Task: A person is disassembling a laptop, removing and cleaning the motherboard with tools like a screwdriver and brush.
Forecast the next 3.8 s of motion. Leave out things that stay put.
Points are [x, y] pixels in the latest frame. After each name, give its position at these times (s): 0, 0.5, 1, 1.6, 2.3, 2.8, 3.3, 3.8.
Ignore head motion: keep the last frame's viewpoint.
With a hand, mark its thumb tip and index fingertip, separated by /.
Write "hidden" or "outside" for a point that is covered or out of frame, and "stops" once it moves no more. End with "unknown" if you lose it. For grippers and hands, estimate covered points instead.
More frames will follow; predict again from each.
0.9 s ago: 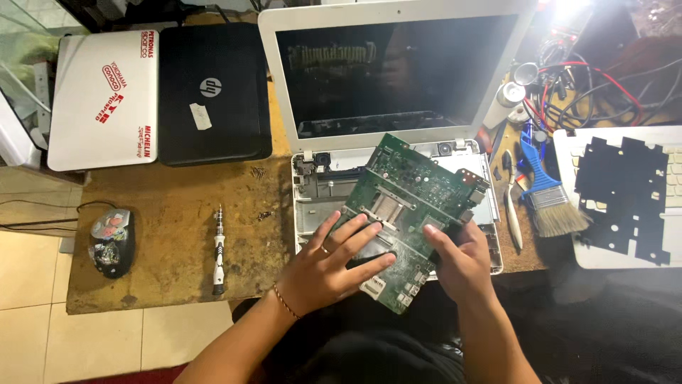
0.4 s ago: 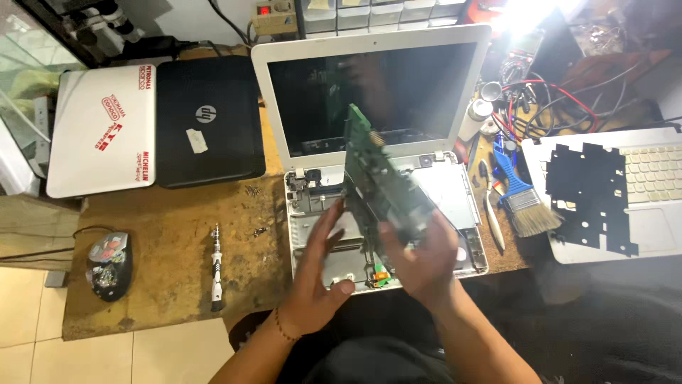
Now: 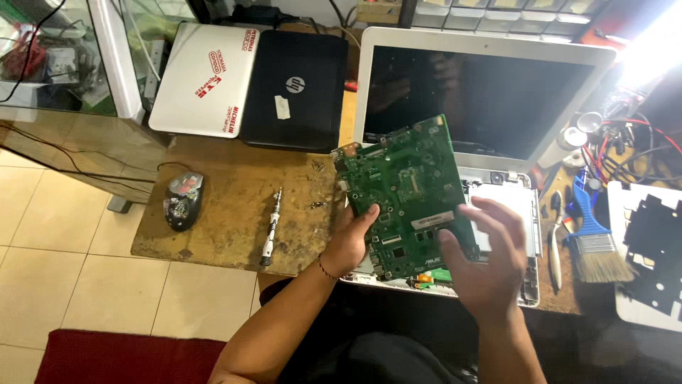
green laptop motherboard: [405, 199] [433, 221] [409, 248] [387, 227] [385, 225] [385, 227] [386, 226] [386, 221]
left hand: [376, 206]/[381, 189] [357, 133]/[363, 125] [368, 91]/[367, 84] [378, 82]/[379, 79] [378, 86]/[377, 82] [370, 92]/[369, 87] [374, 102]/[370, 94] [412, 224]/[415, 212]
right hand: [441, 234]/[458, 210] [462, 241]/[469, 228] [439, 263]/[452, 234] [415, 241]/[430, 207] [406, 240]/[426, 206] [405, 243]/[425, 209] [419, 238]/[432, 210] [435, 246]/[442, 202]

